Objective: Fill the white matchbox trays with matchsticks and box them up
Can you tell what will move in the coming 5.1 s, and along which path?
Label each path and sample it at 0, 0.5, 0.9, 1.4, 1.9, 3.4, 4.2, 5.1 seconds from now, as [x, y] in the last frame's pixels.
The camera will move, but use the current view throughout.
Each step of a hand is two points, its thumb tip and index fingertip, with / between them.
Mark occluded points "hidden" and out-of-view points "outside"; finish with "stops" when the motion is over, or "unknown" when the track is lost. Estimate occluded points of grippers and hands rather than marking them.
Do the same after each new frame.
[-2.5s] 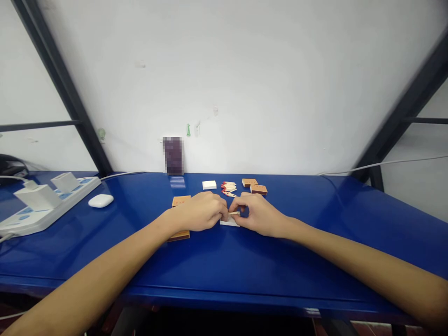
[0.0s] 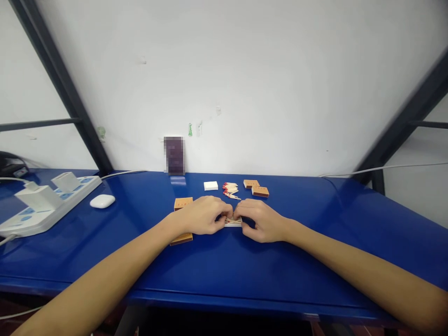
bunch of red-tipped matchsticks: [232, 196] [232, 196] [232, 196] [232, 196] [232, 196] [228, 202] stops
left hand: [222, 219]/[227, 223] [222, 219]/[227, 224] [221, 220]/[229, 224] [222, 219]/[227, 224] [223, 219]/[226, 224] [214, 200]/[221, 197] [217, 207]/[227, 201] [221, 208]/[226, 202]
right hand: [245, 223]/[237, 226] [246, 222]/[235, 225] [242, 219]/[238, 223] [248, 209]/[243, 214] [248, 205]/[243, 207] [234, 201]/[231, 204] stops

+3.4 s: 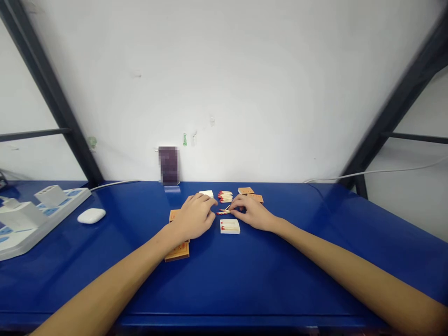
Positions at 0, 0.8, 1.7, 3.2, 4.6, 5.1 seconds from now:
left hand: [211, 210]/[218, 207] [214, 218]/[224, 211] [218, 218]/[223, 212] [218, 219]/[224, 213] [215, 216]/[221, 216] [214, 214]/[217, 215]
right hand: [231, 210]/[228, 213] [231, 213]/[228, 215] [232, 212]/[229, 215] [235, 215]/[233, 219] [236, 214]/[237, 215] [236, 213]/[239, 215]

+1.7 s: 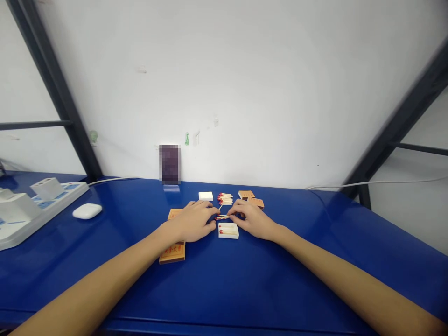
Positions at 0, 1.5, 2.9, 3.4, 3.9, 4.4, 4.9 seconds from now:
right hand: [230, 216]/[227, 218] [234, 218]/[232, 222] [235, 217]/[236, 219] [235, 216]/[237, 219] [236, 218]/[236, 221] [234, 217]/[236, 222] [237, 211]/[230, 204]

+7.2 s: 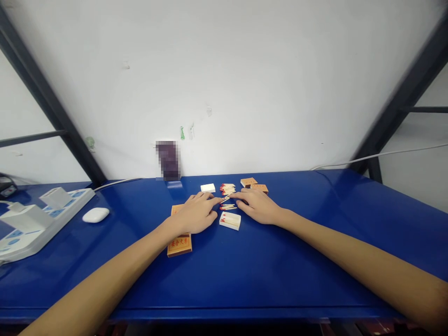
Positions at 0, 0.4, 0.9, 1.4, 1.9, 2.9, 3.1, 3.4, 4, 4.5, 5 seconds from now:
left hand: [214, 210]/[224, 200] [215, 210]/[225, 202] [215, 210]/[225, 201] [216, 210]/[224, 201] [216, 210]/[224, 202] [216, 210]/[224, 202] [215, 210]/[222, 200] [215, 210]/[222, 202] [216, 210]/[223, 202] [215, 210]/[217, 212] [215, 210]/[220, 211]

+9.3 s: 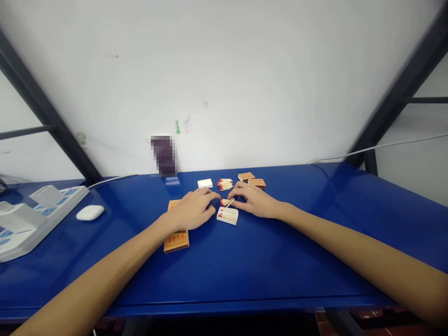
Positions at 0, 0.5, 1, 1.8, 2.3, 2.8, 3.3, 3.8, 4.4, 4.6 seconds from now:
left hand: [213, 205]/[222, 200] [214, 206]/[222, 200] [214, 206]/[222, 201] [213, 205]/[218, 205] [224, 208]/[223, 208] [220, 216]/[223, 211] [222, 218]/[219, 211] [216, 210]/[219, 208] [215, 216]/[219, 210] [215, 218]/[219, 211]

